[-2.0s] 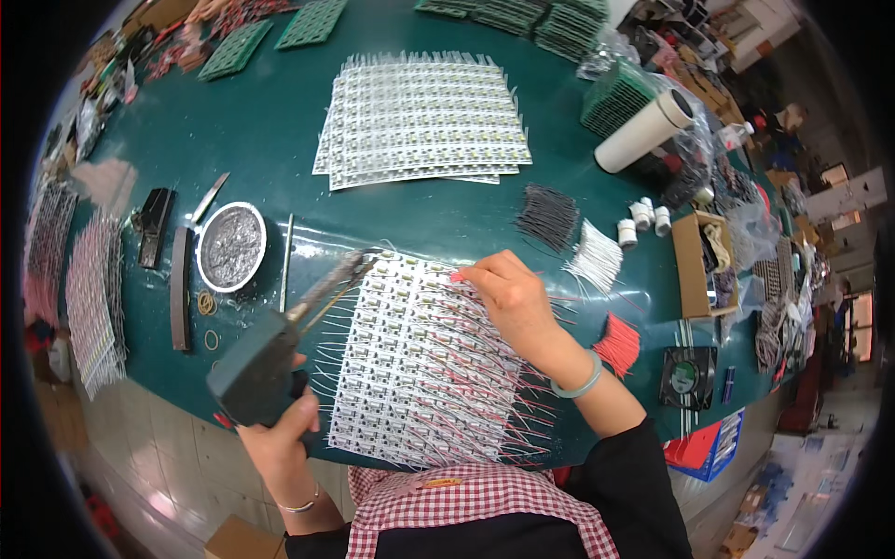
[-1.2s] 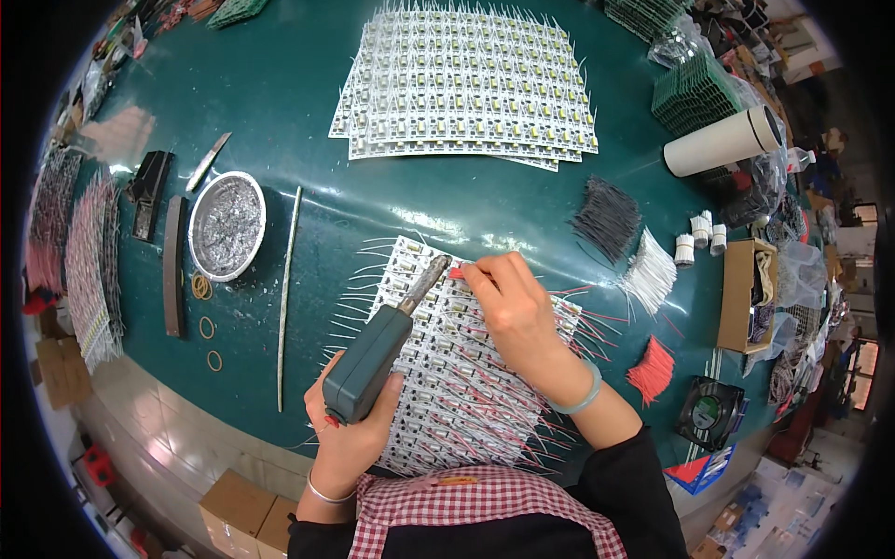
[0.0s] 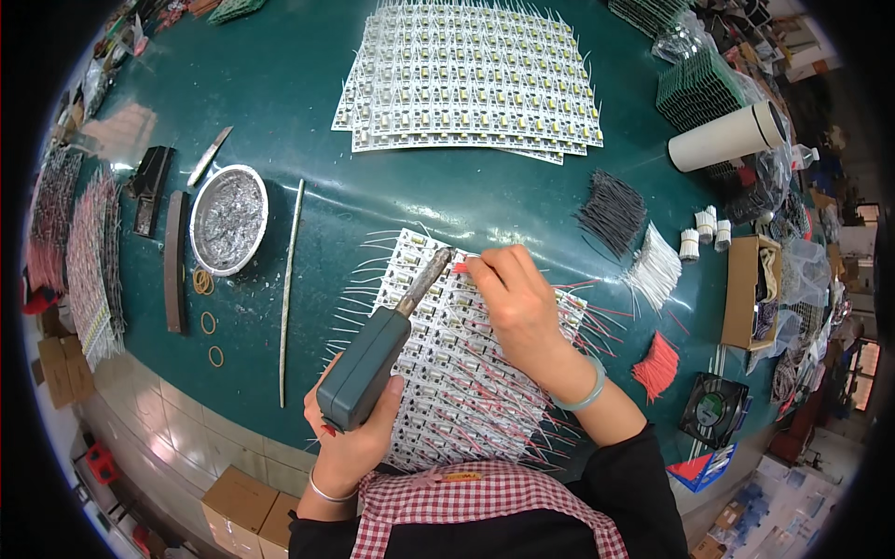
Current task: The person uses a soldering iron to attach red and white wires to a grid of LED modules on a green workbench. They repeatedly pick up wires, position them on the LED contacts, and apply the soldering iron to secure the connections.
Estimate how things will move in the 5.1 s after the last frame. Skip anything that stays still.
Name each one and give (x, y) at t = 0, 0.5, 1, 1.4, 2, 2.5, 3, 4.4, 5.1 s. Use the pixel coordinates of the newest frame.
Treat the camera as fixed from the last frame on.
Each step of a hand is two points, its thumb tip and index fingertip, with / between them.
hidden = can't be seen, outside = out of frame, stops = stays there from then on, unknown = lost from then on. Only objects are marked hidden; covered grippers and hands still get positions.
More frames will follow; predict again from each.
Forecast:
green soldering gun: (379, 342) (379, 354) (388, 351) (377, 355) (366, 364) (377, 370) (378, 370) (373, 387) (378, 387)
small bunch of red wires: (461, 267) (455, 282) (454, 283) (454, 282) (453, 300) (447, 302) (449, 303) (443, 322) (442, 323)
left hand: (396, 380)/(378, 358) (393, 392)/(378, 372) (397, 387)/(386, 373) (393, 393)/(378, 376) (385, 400)/(369, 381) (389, 406)/(377, 391) (389, 406)/(378, 393) (384, 424)/(372, 409) (386, 420)/(375, 412)
right hand: (484, 288)/(477, 263) (476, 304)/(469, 282) (480, 305)/(467, 278) (474, 302)/(468, 278) (476, 321)/(467, 295) (470, 322)/(461, 300) (468, 321)/(463, 302) (464, 339)/(454, 314) (469, 336)/(452, 316)

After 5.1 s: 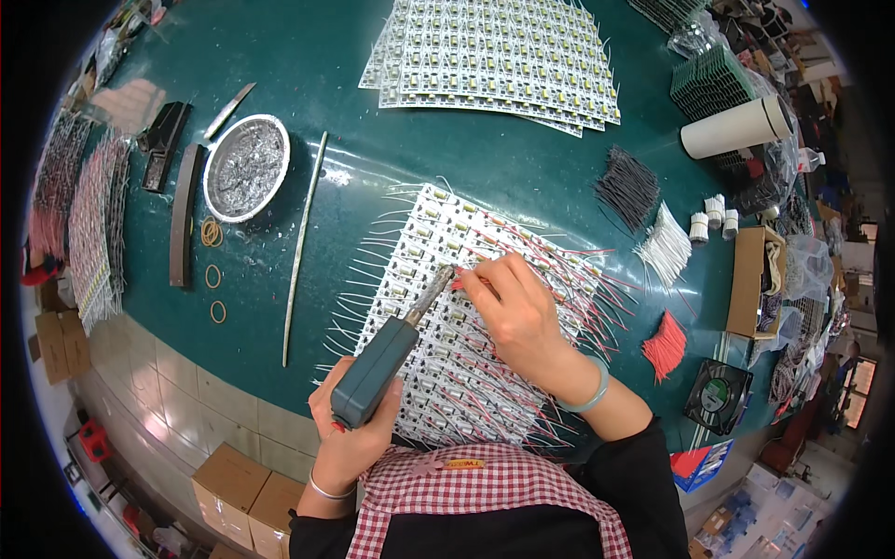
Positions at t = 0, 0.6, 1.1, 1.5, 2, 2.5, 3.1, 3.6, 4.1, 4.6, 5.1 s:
green soldering gun: (389, 347) (371, 354) (372, 364) (380, 364) (367, 371) (364, 380) (375, 380) (361, 385) (361, 393) (371, 394) (360, 399)
small bunch of red wires: (459, 282) (459, 284) (452, 300) (450, 300) (451, 300) (443, 319) (442, 319) (442, 318) (437, 334) stops
left hand: (394, 381)/(384, 373) (387, 392)/(371, 370) (385, 400)/(373, 384) (388, 399)/(379, 388) (381, 405)/(367, 385) (377, 412)/(366, 397) (383, 413)/(373, 399) (378, 418)/(365, 402) (375, 426)/(364, 413) (378, 425)/(369, 415) (373, 431)/(362, 416)
right hand: (485, 298)/(470, 274) (475, 294)/(475, 279) (474, 316)/(464, 292) (472, 316)/(462, 292) (473, 316)/(463, 291) (465, 333)/(457, 312) (462, 331)/(455, 310) (462, 331)/(456, 312) (461, 352)/(448, 328) stops

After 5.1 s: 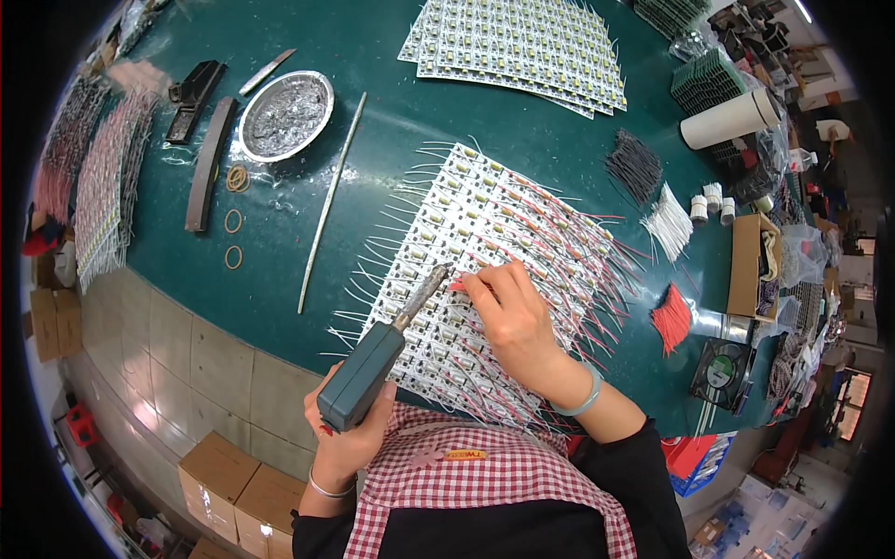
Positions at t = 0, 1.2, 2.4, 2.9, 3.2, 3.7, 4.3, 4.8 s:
green soldering gun: (376, 352) (382, 365) (370, 381) (370, 380) (363, 385) (357, 390) (368, 394) (360, 396)
small bunch of red wires: (457, 286) (448, 304) (442, 319) (442, 317) (443, 318) (437, 335) stops
left hand: (387, 388)/(377, 371) (386, 396)/(379, 387) (378, 412)/(370, 396) (379, 412)/(371, 399) (375, 417)/(365, 400) (371, 420)/(359, 402) (375, 426)/(365, 412) (371, 427)/(362, 414)
right hand: (483, 303)/(470, 278) (473, 317)/(461, 294) (468, 333)/(456, 309) (464, 333)/(455, 312) (463, 333)/(456, 312) (462, 350)/(451, 326) (458, 348)/(447, 325) (451, 347)/(445, 328)

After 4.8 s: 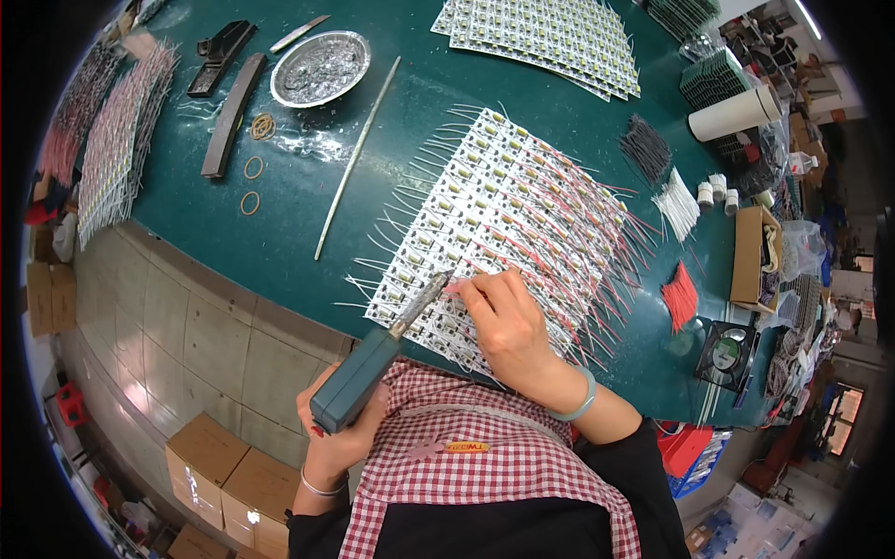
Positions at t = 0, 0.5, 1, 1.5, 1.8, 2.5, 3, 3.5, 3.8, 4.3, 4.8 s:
green soldering gun: (371, 355) (359, 363) (369, 370) (371, 370) (355, 373) (354, 382) (364, 383) (353, 387) (352, 388) (348, 397) (348, 400)
small bunch of red wires: (452, 289) (450, 302) (446, 303) (447, 303) (447, 302) (438, 318) (438, 316) (434, 317) (435, 319) (427, 334) (427, 333)
left hand: (380, 390)/(372, 375) (372, 395)/(360, 376) (375, 403)/(364, 386) (377, 402)/(365, 389) (369, 404)/(360, 387) (365, 412)/(353, 395) (371, 415)/(359, 400) (365, 415)/(356, 401) (364, 417)/(352, 399) (360, 423)/(349, 410) (361, 427)/(350, 415)

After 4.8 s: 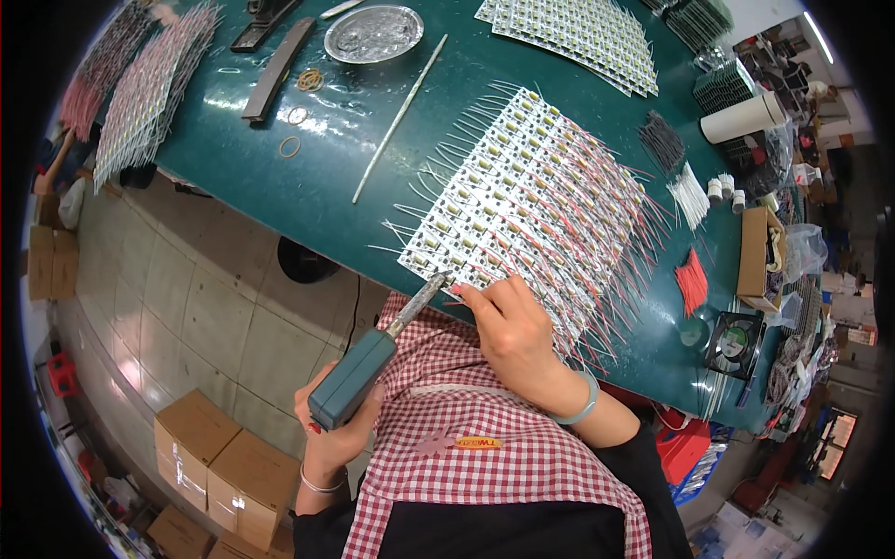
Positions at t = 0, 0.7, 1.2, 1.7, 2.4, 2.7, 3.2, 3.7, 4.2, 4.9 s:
green soldering gun: (366, 356) (379, 353) (347, 348) (306, 332) (307, 280) (281, 261) (281, 189) (409, 126) (423, 120) (450, 128)
small bunch of white wires: hidden hidden hidden hidden hidden (676, 203) (688, 200) (638, 140) (627, 116) (598, 115)
left hand: (377, 387)/(367, 372) (383, 384)/(374, 369) (366, 379)/(356, 360) (334, 362)/(311, 332) (336, 317)/(309, 280) (320, 298)/(288, 256) (325, 235)/(290, 188) (456, 181)/(428, 127) (465, 169)/(428, 122) (474, 173)/(455, 132)
right hand: (477, 310)/(468, 285) (480, 311)/(468, 284) (480, 307)/(464, 284) (546, 314)/(537, 297) (687, 222)/(690, 211) (682, 208)/(681, 205) (694, 209)/(693, 204) (652, 158)/(648, 151) (621, 146)/(620, 144) (604, 141)/(601, 126)

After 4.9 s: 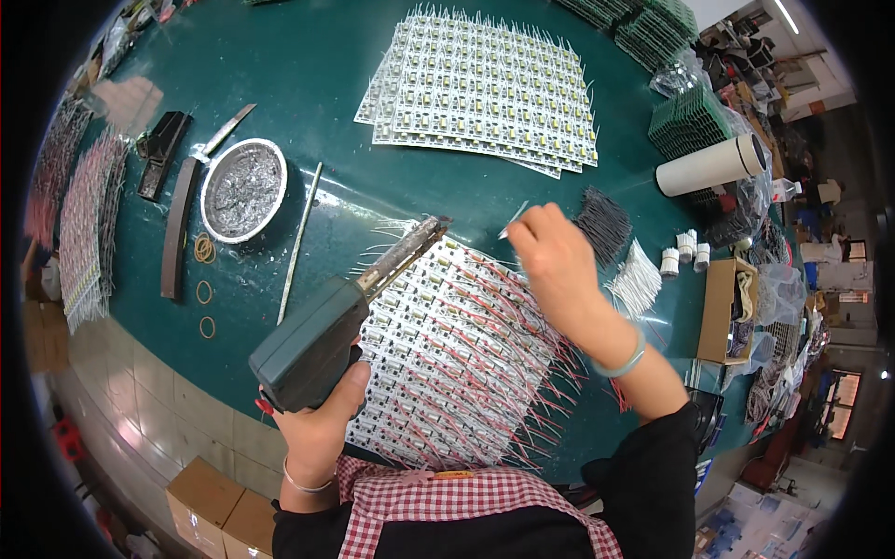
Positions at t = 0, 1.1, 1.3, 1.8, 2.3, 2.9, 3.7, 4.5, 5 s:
green soldering gun: (326, 324) (337, 313) (335, 312) (338, 313) (337, 315) (332, 319) (362, 318) (396, 320) (391, 320)
small bunch of white wires: (513, 221) (466, 245) (460, 244) (515, 222) (529, 219) (504, 234) (469, 256) stops
left hand: (356, 370)/(331, 327) (356, 353)/(334, 318) (354, 353)/(332, 318) (357, 353)/(335, 317) (359, 356)/(339, 323) (353, 361)/(327, 325) (383, 358)/(368, 339) (403, 355)/(392, 347) (399, 357)/(389, 348)
right hand: (522, 252)/(517, 237) (486, 250)/(473, 237) (480, 250)/(470, 236) (525, 232)/(524, 225) (543, 236)/(542, 228) (523, 246)/(521, 238) (486, 281)/(472, 259) stops

